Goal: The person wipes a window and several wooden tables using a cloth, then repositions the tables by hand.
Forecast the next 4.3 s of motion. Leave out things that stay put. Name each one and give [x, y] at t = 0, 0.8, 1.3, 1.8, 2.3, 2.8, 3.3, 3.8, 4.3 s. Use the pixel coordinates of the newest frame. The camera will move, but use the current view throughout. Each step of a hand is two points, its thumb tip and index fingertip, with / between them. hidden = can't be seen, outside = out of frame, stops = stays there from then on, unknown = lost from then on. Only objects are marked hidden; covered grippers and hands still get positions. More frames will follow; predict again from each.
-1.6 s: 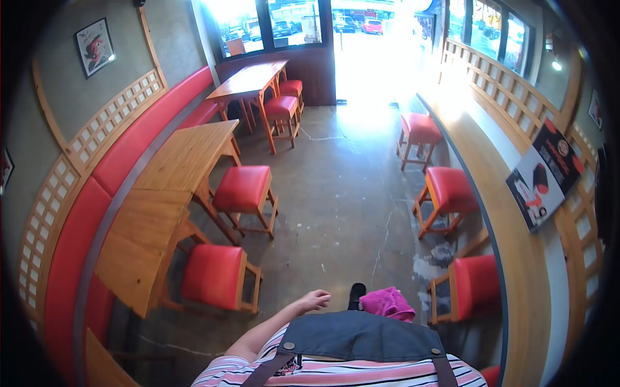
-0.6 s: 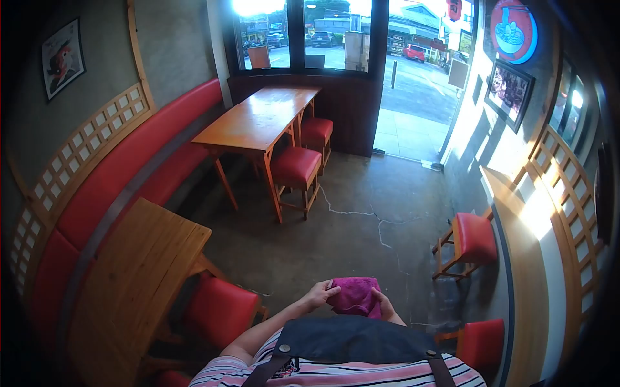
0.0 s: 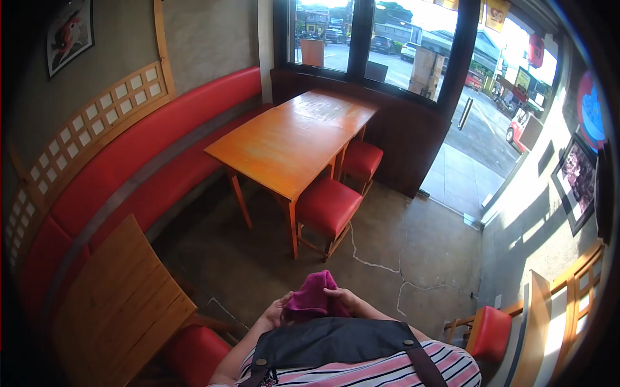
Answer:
pink cleaning cloth: [314, 297] [225, 179] [210, 139] [213, 128] [231, 127] [249, 97] [275, 71] [296, 46] [295, 19]
left hand: [291, 292]/[302, 295] [219, 174]/[224, 176] [206, 136]/[211, 139] [212, 124]/[217, 124] [235, 123]/[239, 126] [250, 93]/[255, 96] [272, 68]/[278, 69] [293, 45]/[297, 44] [300, 19]/[295, 15]
right hand: [325, 288]/[313, 291] [227, 174]/[224, 176] [214, 131]/[212, 135] [219, 129]/[221, 130] [233, 126]/[238, 126] [243, 114]/[247, 115] [260, 100]/[263, 101] [289, 92]/[291, 92] [306, 91]/[307, 91]

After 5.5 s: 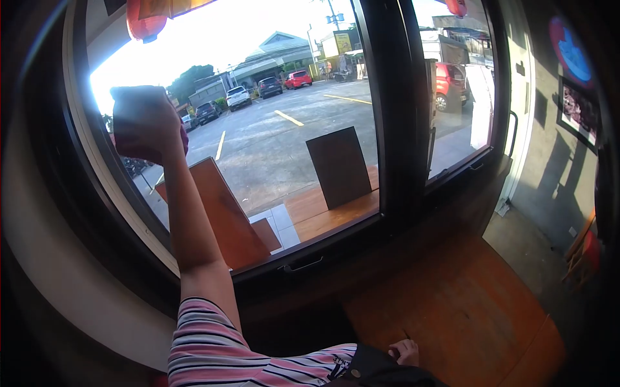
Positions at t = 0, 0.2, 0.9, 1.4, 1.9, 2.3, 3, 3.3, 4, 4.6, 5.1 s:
pink cleaning cloth: [145, 124] [285, 21] [100, 139] [347, 67] [123, 198] [219, 326] hidden hidden outside hidden hidden
left hand: [156, 82]/[131, 88] [321, 7]/outside [98, 100]/[86, 105] [369, 66]/[359, 40] [132, 181]/[111, 175] [180, 329]/[194, 299] unknown
right hand: [391, 352]/[393, 347] [391, 351]/[394, 346] [393, 351]/[395, 348] [396, 350]/[397, 348] [398, 350]/[398, 348] outside unknown

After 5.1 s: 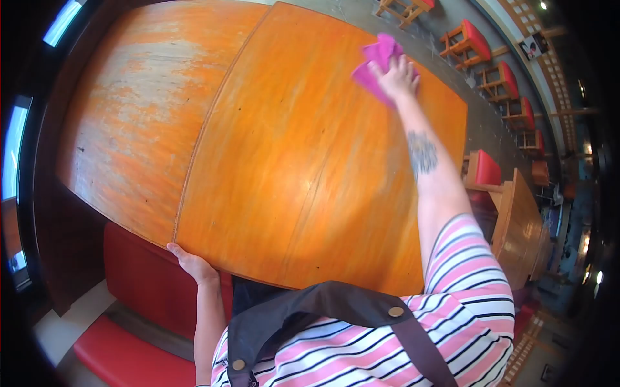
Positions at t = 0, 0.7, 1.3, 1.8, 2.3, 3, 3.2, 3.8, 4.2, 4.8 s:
pink cleaning cloth: [384, 70] [431, 93] [430, 181] [317, 157] [143, 209] [91, 162] [117, 160] [180, 111] [92, 76] [168, 17]
left hand: [167, 245]/[177, 232] [166, 245]/[173, 235] [165, 246]/[176, 233] [167, 244]/[181, 227] [95, 227]/[109, 201] [72, 189]/[74, 188] stops
right hand: [368, 69]/[392, 55] [423, 93]/[438, 81] [426, 189]/[441, 163] [306, 177]/[316, 138] [152, 226]/[133, 201] [95, 173]/[86, 151] [116, 169]/[112, 137] [172, 119]/[186, 91] [85, 83]/[97, 59] [153, 13]/outside

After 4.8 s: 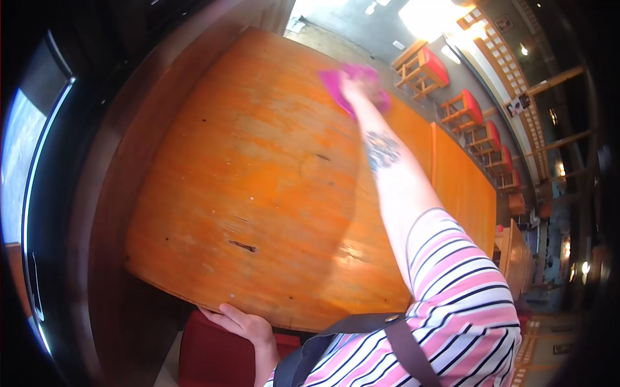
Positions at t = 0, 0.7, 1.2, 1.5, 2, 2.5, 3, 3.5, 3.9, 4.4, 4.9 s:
pink cleaning cloth: [355, 89] [353, 108] [414, 193] [356, 329] [424, 293] [463, 285] [484, 278] [490, 267] [488, 278] [517, 284] [511, 281]
left hand: [218, 308]/[199, 297] [218, 307]/[198, 295] [213, 306]/[195, 292] [226, 317]/[217, 294] [364, 324]/[354, 317] [410, 325]/[406, 308] [416, 324]/[411, 307] [425, 319]/[415, 315] [489, 303]/[481, 303] [506, 293]/[502, 291] [514, 261]/[507, 260]
right hand: [340, 71]/[364, 71] [332, 97]/[355, 91] [393, 199]/[408, 177] [364, 338]/[359, 323] [426, 312]/[430, 299] [456, 303]/[467, 283] [473, 288]/[484, 274] [483, 275]/[491, 266] [497, 274]/[491, 269] [518, 293]/[514, 286] [508, 279]/[511, 278]

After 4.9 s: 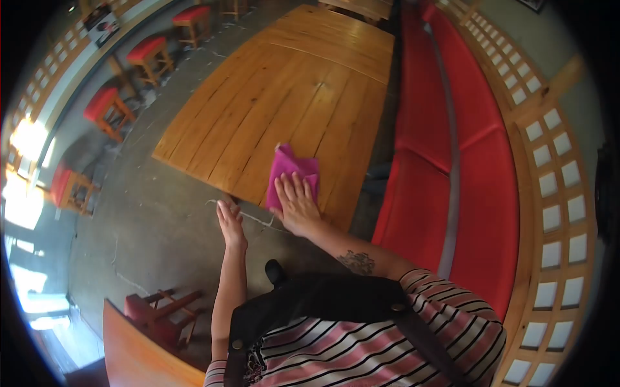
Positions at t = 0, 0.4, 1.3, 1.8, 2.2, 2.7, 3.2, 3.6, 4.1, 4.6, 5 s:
pink cleaning cloth: [292, 179] [347, 117] [325, 63] [217, 134] [258, 53] [235, 62] [293, 162] [353, 81] [373, 76] [315, 44] [367, 65]
left hand: [221, 201]/[226, 200] [224, 189]/[227, 187] [233, 190]/[236, 195] [233, 193]/[237, 197] [232, 192]/[239, 199] [232, 198]/[235, 204] [229, 195]/[230, 200] [227, 195]/[229, 199] [251, 191]/[239, 201] [363, 118]/[354, 110] [363, 112]/[358, 105]
right hand: [273, 210]/[281, 181] [339, 133]/[342, 112] [305, 65]/[313, 57] [224, 147]/[212, 131] [241, 62]/[248, 51] [229, 69]/[227, 61] [318, 169]/[298, 163] [347, 101]/[345, 87] [375, 93]/[369, 78] [318, 55]/[309, 43] [375, 79]/[363, 67]

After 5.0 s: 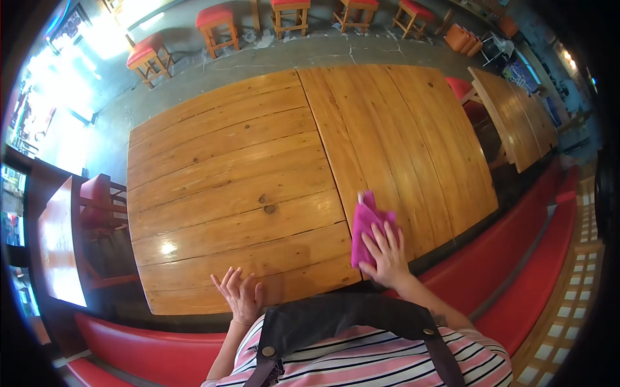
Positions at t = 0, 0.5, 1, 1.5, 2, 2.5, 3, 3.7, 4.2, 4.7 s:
pink cleaning cloth: [373, 233] [328, 88] [411, 183] [390, 86] [456, 200] [431, 79] [473, 145] [482, 193] [461, 204] [481, 195]
left hand: [262, 284]/[257, 274] [367, 243]/[367, 227] [365, 245]/[366, 231] [362, 244]/[363, 230] [394, 232]/[397, 215] [425, 191]/[421, 166] [423, 180]/[429, 169] [444, 195]/[449, 189] [396, 223]/[397, 217] [481, 187]/[476, 182]
right hand: [359, 260]/[363, 231] [318, 103]/[321, 82] [406, 212]/[406, 185] [379, 94]/[382, 78] [443, 216]/[448, 192] [423, 81]/[427, 72] [464, 159]/[469, 141] [462, 204]/[475, 189] [443, 221]/[454, 207] [490, 189]/[478, 185]

